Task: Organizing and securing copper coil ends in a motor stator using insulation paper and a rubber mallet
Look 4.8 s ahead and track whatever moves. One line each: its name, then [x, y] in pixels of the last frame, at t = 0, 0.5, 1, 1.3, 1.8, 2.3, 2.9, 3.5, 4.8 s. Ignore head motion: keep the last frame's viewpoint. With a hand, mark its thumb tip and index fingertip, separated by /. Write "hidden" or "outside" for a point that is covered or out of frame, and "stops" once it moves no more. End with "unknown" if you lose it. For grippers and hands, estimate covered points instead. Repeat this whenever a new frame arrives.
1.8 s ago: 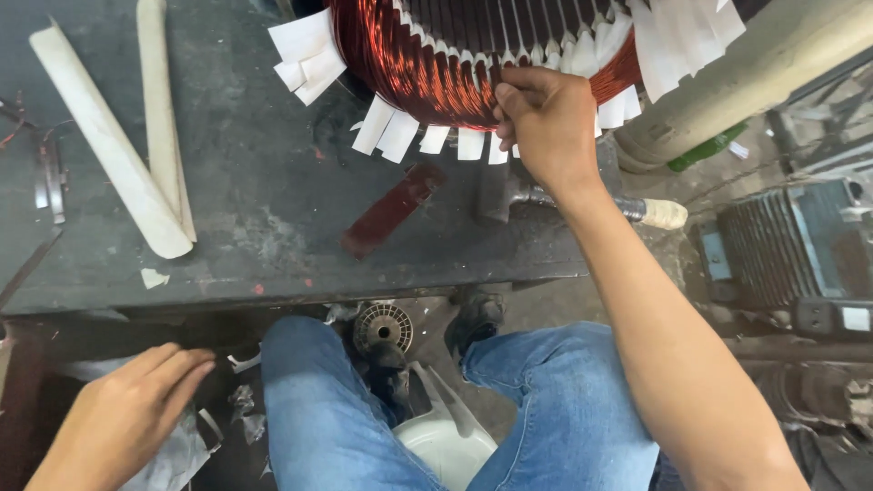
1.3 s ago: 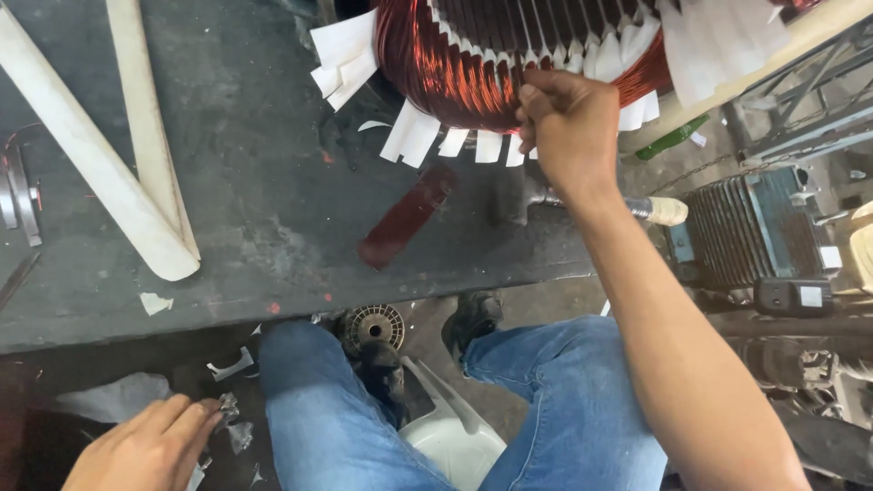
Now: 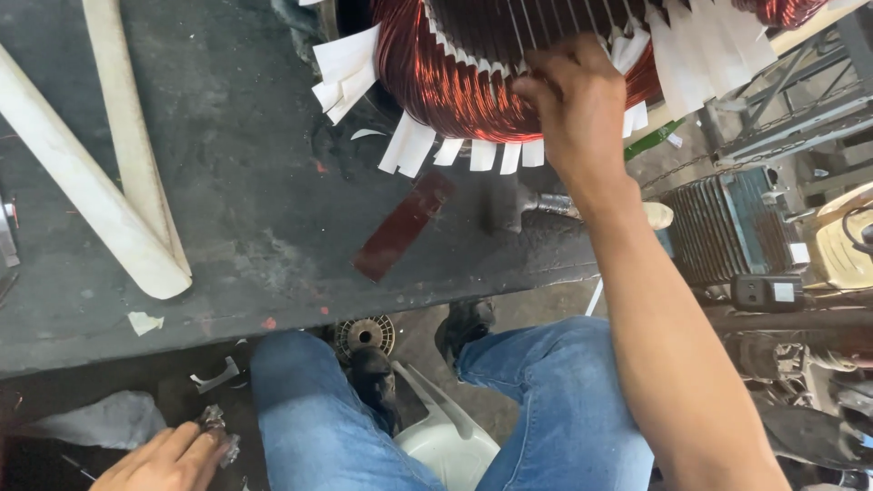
black rubber mallet with taped handle: [548, 203] [548, 203] [558, 212] [643, 169] [585, 157] [593, 247] [607, 263] [612, 266] [597, 263]
wide flat dark red strip: [404, 226] [404, 226] [404, 226] [404, 226] [404, 226] [425, 208] [494, 157] [492, 130] [501, 125]
left hand: [219, 453]/[214, 435] [232, 451]/[226, 436] [239, 450]/[226, 443] [232, 448]/[224, 438] [238, 451]/[227, 443] [439, 232]/[397, 219] [545, 148]/[539, 137] [535, 129]/[500, 84] [520, 128]/[540, 109]
right hand: [516, 80]/[528, 56] [508, 69]/[521, 50] [539, 223]/[546, 194] [638, 175]/[626, 170] [580, 150]/[576, 156] [580, 264]/[576, 244] [612, 298]/[592, 262] [616, 299]/[601, 262] [600, 301]/[584, 261]

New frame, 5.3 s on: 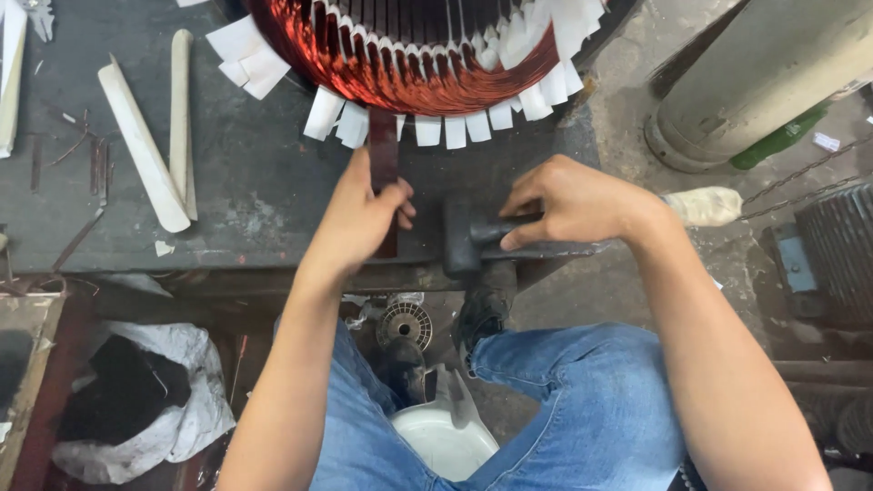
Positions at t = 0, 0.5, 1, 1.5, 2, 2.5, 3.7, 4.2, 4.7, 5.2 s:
black rubber mallet with taped handle: [525, 229] [514, 233] [515, 233] [500, 215] [501, 227] [496, 172] [522, 198] [563, 151] [458, 31] [462, 38]
wide flat dark red strip: [385, 177] [420, 101] [425, 93] [429, 91] [431, 93] [350, 181] [398, 307] [437, 53] [449, 41] [448, 44]
left hand: [398, 181]/[400, 160] [421, 109]/[403, 70] [423, 104]/[406, 68] [427, 105]/[408, 61] [429, 121]/[407, 60] [363, 193]/[375, 171] [374, 346]/[393, 319] [452, 95]/[441, 94] [472, 77]/[474, 83] [464, 74]/[472, 92]
right hand: [504, 242]/[499, 221] [493, 256]/[492, 230] [496, 254]/[491, 227] [480, 241]/[478, 205] [482, 252]/[477, 219] [477, 176]/[474, 171] [544, 224]/[561, 196] [595, 237]/[599, 150] [481, 82]/[470, 25] [490, 76]/[483, 15]

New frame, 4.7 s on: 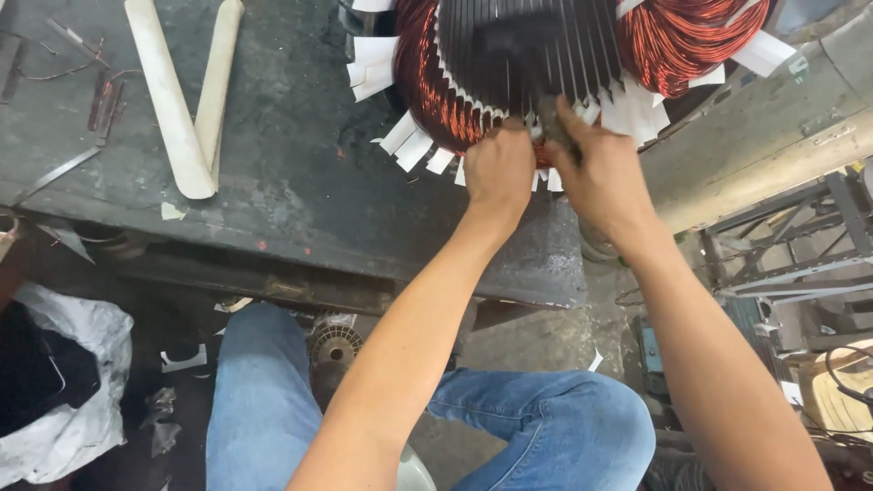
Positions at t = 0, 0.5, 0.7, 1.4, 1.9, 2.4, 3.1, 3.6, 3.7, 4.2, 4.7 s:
black rubber mallet with taped handle: [548, 106] [545, 112] [543, 119] [544, 255] stops
wide flat dark red strip: [510, 106] [513, 109] [491, 131] [407, 215] stops
thin dark slot wedge: [11, 71] [11, 71] [11, 71] [11, 71] [11, 71] [11, 71] [27, 74] [21, 82] [12, 80] [344, 120] [542, 150]
left hand: [514, 140]/[512, 144] [513, 136]/[512, 151] [507, 142]/[513, 148] [375, 202]/[340, 208] [27, 68]/[24, 82] [35, 76]/outside outside [62, 94]/outside [40, 88]/outside [342, 134]/[336, 129] [310, 292]/[319, 283]
right hand: [550, 149]/[554, 105] [557, 147]/[560, 101] [547, 150]/[556, 106] [582, 251]/[573, 237] [429, 324]/[419, 308] [447, 305]/[434, 296] [431, 300]/[419, 288] [426, 300]/[415, 288] [426, 301]/[414, 288] [426, 209]/[416, 186] [547, 169]/[550, 159]

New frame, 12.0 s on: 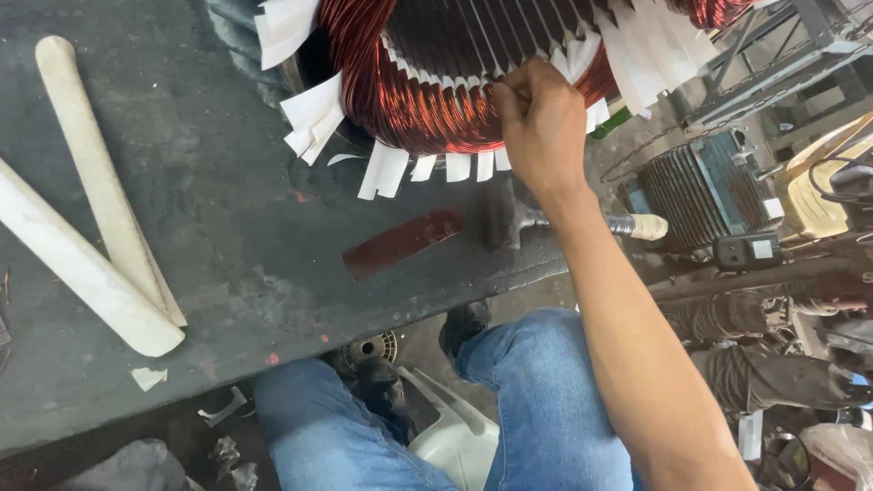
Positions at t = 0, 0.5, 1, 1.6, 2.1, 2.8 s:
thin dark slot wedge: [494, 82] hidden hidden [34, 287] outside outside
right hand: [507, 92]/[511, 99] [502, 84]/[509, 94] [504, 97]/[523, 112] [8, 331]/[31, 303] outside outside

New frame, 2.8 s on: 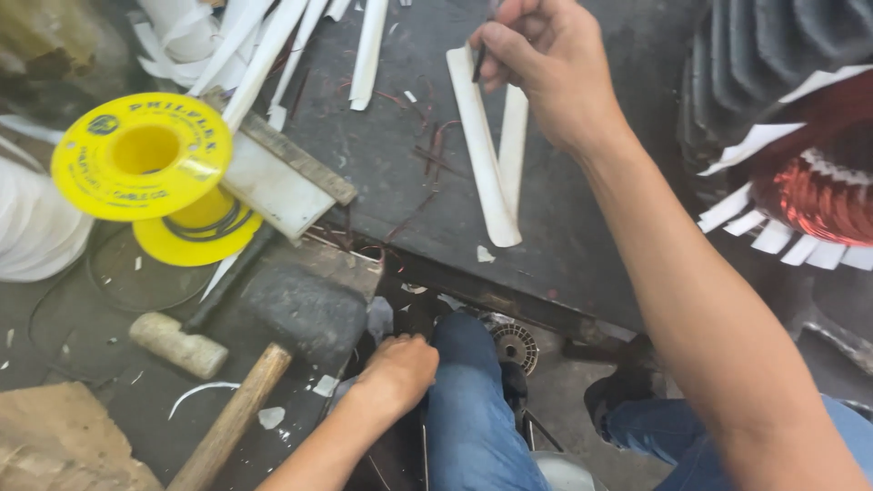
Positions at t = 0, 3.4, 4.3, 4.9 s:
black rubber mallet with taped handle: [848, 348] [848, 348] [834, 328] [799, 337]
thin dark slot wedge: [484, 44] outside [607, 246] [607, 246]
left hand: [425, 375]/[421, 369] [393, 399]/[389, 368] [431, 363]/[419, 364] [715, 293]/[700, 258]
right hand: [485, 31]/[501, 28] outside [822, 327]/[796, 293] [863, 387]/outside

